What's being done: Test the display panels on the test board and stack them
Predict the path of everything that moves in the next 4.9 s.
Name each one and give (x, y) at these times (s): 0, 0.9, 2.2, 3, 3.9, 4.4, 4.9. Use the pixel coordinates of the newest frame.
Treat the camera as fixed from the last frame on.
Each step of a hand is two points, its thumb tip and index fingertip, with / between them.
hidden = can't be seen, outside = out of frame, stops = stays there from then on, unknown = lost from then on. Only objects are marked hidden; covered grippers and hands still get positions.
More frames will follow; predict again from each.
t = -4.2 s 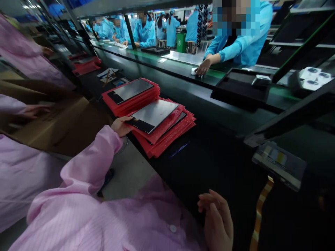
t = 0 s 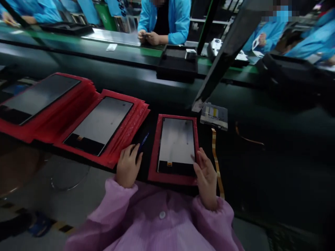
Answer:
blue pen: (143, 142) (193, 203) (189, 171) (187, 172) (181, 187) (148, 142) (170, 156)
left hand: (141, 153)/(140, 146) (182, 204)/(184, 212) (157, 178)/(153, 183) (153, 178)/(159, 174) (159, 198)/(162, 192) (136, 152)/(134, 147) (155, 171)/(161, 158)

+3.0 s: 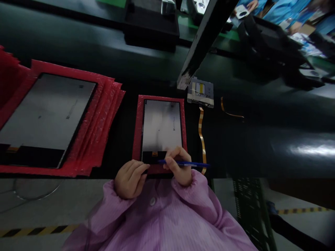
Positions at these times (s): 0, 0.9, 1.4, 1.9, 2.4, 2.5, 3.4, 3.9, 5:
blue pen: (183, 164) (177, 191) (120, 135) (149, 149) stops
long orange flex cable: (202, 141) (202, 141) (202, 141) (202, 141) (200, 147) (198, 146) (205, 109) (200, 133) (199, 137)
left hand: (143, 174)/(150, 168) (155, 201)/(157, 190) (116, 150)/(112, 143) (145, 164)/(149, 151) (155, 163)/(157, 146) (155, 163)/(156, 146) (171, 166)/(170, 149) (174, 169)/(171, 153) (173, 170)/(174, 162)
right hand: (167, 155)/(171, 160) (154, 194)/(138, 173) (183, 192)/(178, 180) (190, 185)/(191, 191) (182, 184)/(190, 197) (181, 181)/(184, 195) (201, 117)/(191, 123) (183, 150)/(174, 149) (177, 148)/(179, 148)

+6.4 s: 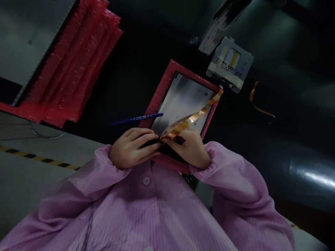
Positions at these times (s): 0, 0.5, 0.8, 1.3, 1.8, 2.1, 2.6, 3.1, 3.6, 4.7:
right hand: (164, 138)/(161, 138) (164, 138)/(161, 137) (163, 138)/(161, 137) (165, 137)/(161, 136) (165, 137)/(159, 138) (165, 137)/(159, 138) (164, 138)/(160, 139) (164, 138)/(160, 139) (164, 138)/(160, 139) (177, 139)/(169, 138)

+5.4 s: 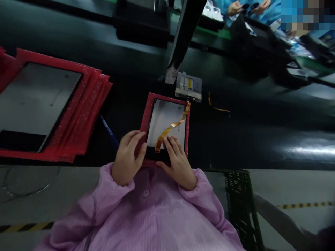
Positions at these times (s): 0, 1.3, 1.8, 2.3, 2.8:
silver-backed display panel: (167, 129) hidden (189, 132) (193, 135) (177, 127)
red bubble-wrap sleeve: (165, 131) (166, 132) (164, 135) (155, 137) (155, 137)
left hand: (143, 142)/(144, 132) (159, 145)/(159, 133) (156, 150)/(159, 136) (127, 136)/(125, 125) (138, 130)/(134, 118)

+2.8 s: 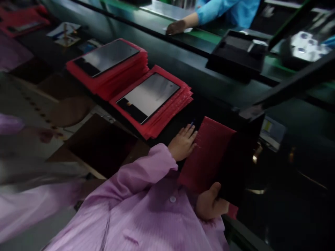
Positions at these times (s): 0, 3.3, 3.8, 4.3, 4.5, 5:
silver-backed display panel: (241, 164) hidden (248, 161) (247, 155) (246, 161) (255, 170)
left hand: (197, 144)/(197, 132) (197, 147)/(200, 137) (194, 155)/(211, 150) (194, 158)/(215, 158) (197, 155)/(214, 150) (250, 178)/(292, 170)

